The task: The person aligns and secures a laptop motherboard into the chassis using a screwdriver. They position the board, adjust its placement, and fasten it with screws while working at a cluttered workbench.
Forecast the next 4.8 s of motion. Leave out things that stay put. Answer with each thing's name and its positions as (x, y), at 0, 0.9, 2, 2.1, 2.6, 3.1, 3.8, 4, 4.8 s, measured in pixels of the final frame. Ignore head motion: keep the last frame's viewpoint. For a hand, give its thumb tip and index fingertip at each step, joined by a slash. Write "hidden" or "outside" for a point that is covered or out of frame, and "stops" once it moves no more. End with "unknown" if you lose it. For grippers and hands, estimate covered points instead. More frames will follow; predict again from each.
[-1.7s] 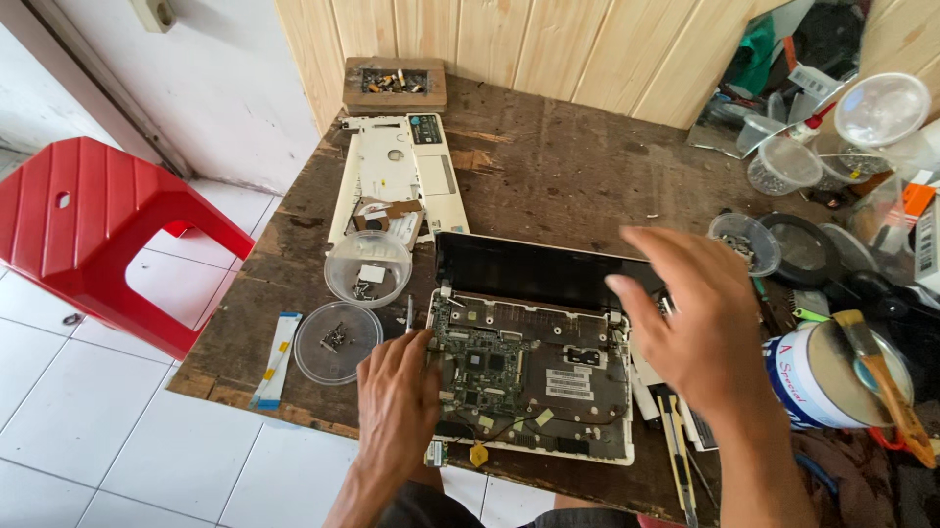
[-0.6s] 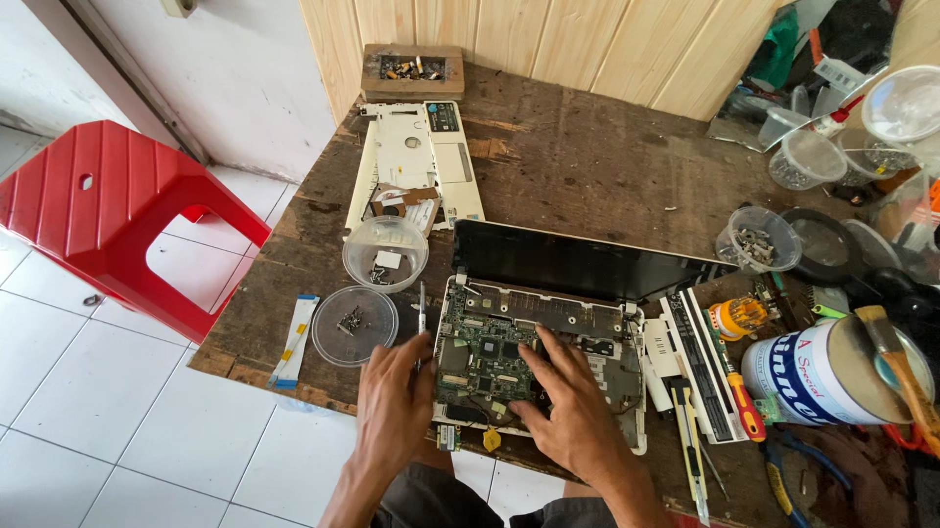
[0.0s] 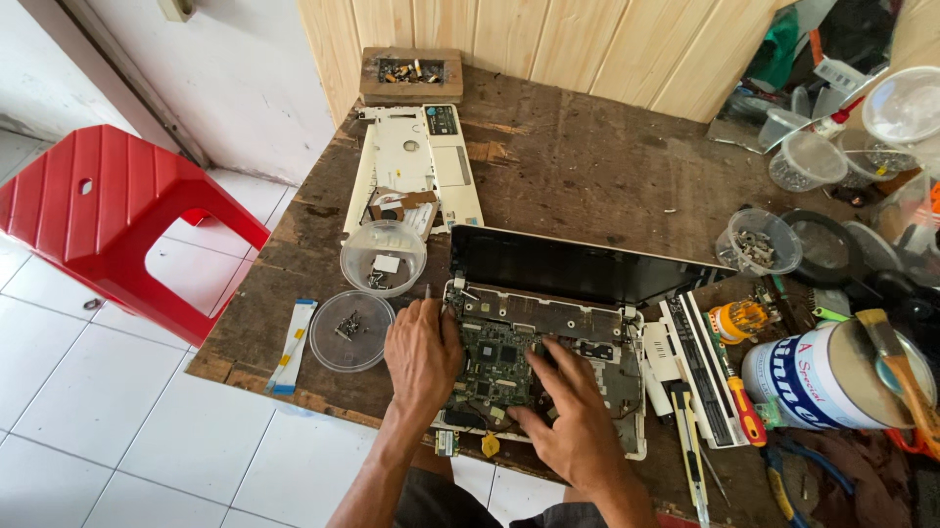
green laptop motherboard: (491, 364) (487, 362) (490, 365) (490, 366) (492, 365) (493, 364) (494, 364) (493, 360) (533, 366)
left hand: (446, 311)/(443, 317) (424, 343)/(441, 319) (450, 329)/(439, 331) (450, 332)/(440, 334) (449, 336)/(460, 306) (449, 331)/(456, 307) (446, 305)/(447, 282) (446, 303)/(448, 281) (470, 235)/(479, 220)
right hand: (511, 411)/(528, 349) (513, 406)/(528, 353) (511, 411)/(532, 354) (510, 410)/(532, 354) (509, 411)/(532, 356) (510, 408)/(534, 350) (507, 409)/(534, 347) (509, 406)/(523, 346) (542, 423)/(569, 378)

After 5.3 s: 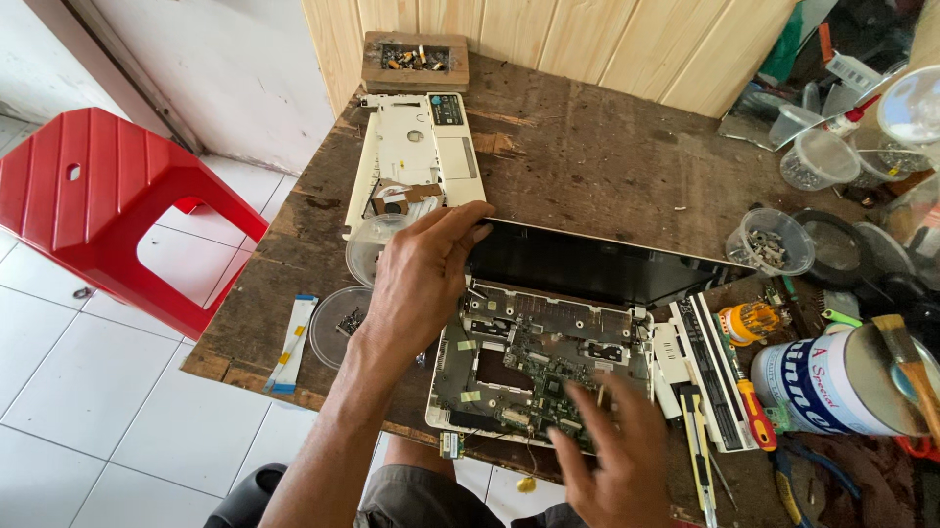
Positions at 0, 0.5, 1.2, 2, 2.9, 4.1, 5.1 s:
left hand: (481, 230)/(494, 211) (472, 231)/(492, 212) (481, 244)/(491, 219) (493, 229)/(487, 234) (449, 328)/(464, 281) (435, 262)/(425, 294) (455, 334)/(464, 313)
right hand: (550, 428)/(570, 384) (472, 336)/(463, 300) (500, 345)/(495, 311) (573, 407)/(579, 354) (639, 297)/(644, 254) (633, 303)/(645, 255) (635, 297)/(644, 247)

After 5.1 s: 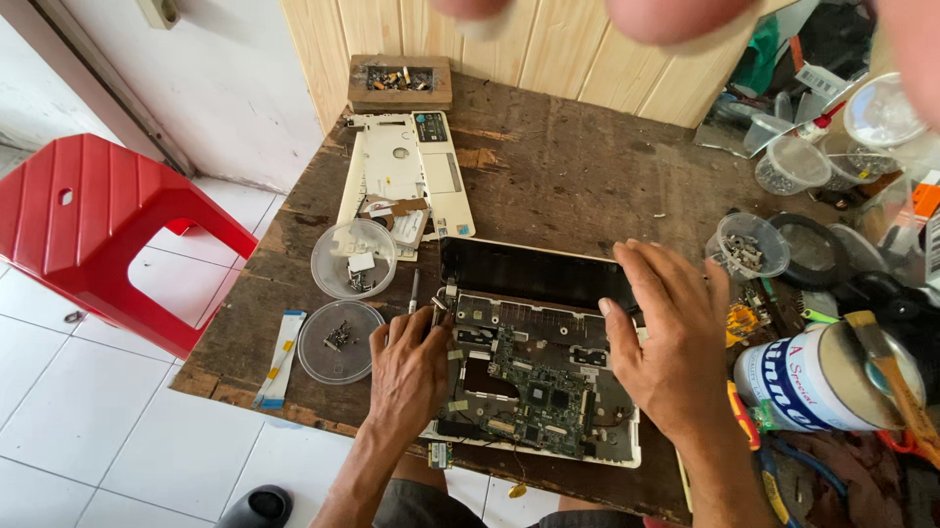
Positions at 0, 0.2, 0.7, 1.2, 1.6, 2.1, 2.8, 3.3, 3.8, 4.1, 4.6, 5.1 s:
green laptop motherboard: (542, 399) (542, 399) (542, 399) (542, 399) (548, 398) (538, 399) (541, 408) (557, 420) stops
left hand: (442, 343)/(451, 322) (441, 344)/(450, 319) (440, 351)/(451, 320) (447, 345)/(453, 324) (451, 344)/(454, 326) (448, 344)/(453, 323) (441, 345)/(452, 324) (531, 454)/(521, 400) (500, 364)/(471, 313) (467, 349)/(461, 323) (436, 333)/(434, 297) (434, 334)/(424, 279)
right hand: (611, 300)/(616, 252) (619, 294)/(633, 241) (660, 283)/(643, 259) (681, 319)/(688, 283) (554, 466)/(560, 388) (554, 449)/(557, 386) (613, 299)/(602, 243) (624, 300)/(601, 250) (633, 333)/(597, 280) (631, 319)/(601, 267) (564, 451)/(579, 385) (558, 480)/(562, 401)

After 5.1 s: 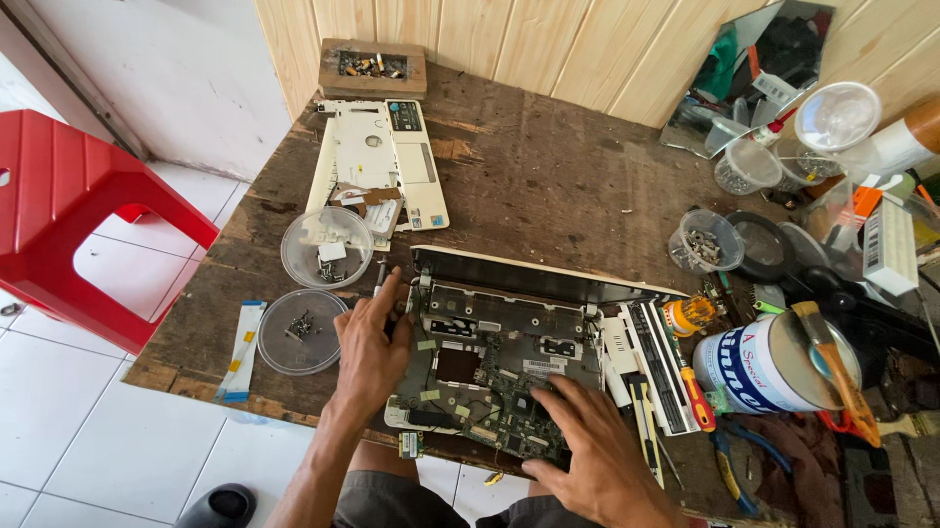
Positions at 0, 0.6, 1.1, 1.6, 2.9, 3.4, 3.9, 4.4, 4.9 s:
green laptop motherboard: (523, 406) (455, 364) (452, 358) (449, 355) stops
left hand: (405, 324)/(396, 268) (403, 324)/(400, 279) (406, 323)/(398, 278) (396, 323)/(398, 279) (419, 312)/(410, 270) (420, 301)/(414, 282) (415, 293)/(413, 285) (417, 292)/(413, 284) (414, 305)/(412, 280)
right hand: (527, 465)/(532, 388) (463, 410)/(470, 345) (468, 406)/(469, 340) (464, 402)/(464, 341) (459, 402)/(459, 352) (456, 406)/(461, 361) (460, 403)/(475, 351) (459, 400)/(471, 353) (463, 400)/(468, 359)

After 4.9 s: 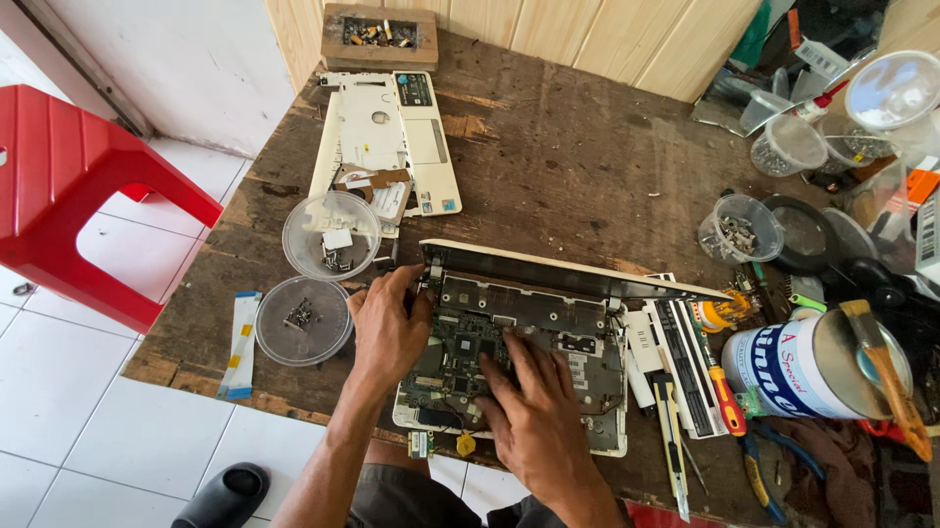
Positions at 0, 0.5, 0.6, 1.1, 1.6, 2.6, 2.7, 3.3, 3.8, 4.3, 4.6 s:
right hand: (476, 400)/(483, 356) (489, 399)/(487, 371) (487, 401)/(491, 368) (523, 395)/(523, 360) (542, 392)/(530, 360) (541, 394)/(532, 361) (540, 394)/(531, 362) stops

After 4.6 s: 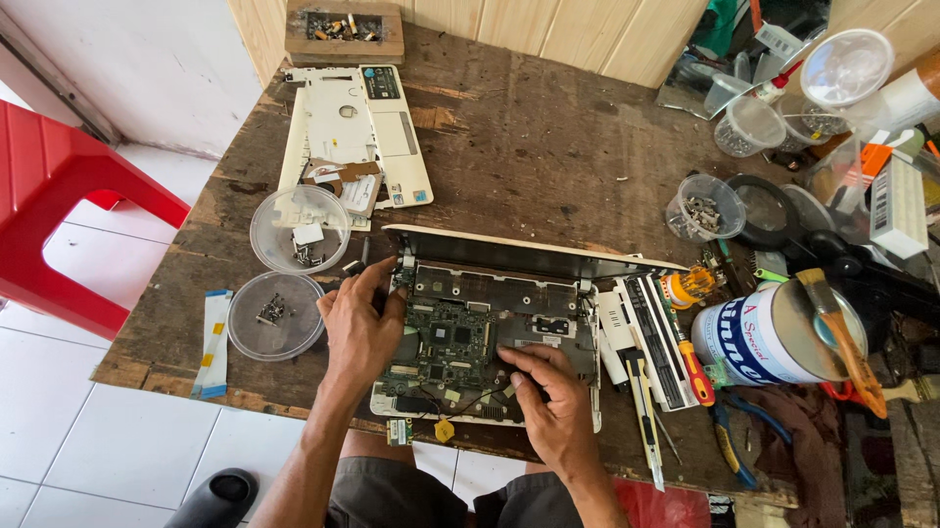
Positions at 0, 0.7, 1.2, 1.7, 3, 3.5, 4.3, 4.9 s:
right hand: (516, 378)/(504, 352) (515, 377)/(502, 350) (515, 377)/(503, 352) (514, 377)/(504, 350) (482, 389)/(489, 356) (482, 388)/(487, 356) (477, 390)/(485, 364) (478, 389)/(489, 355)

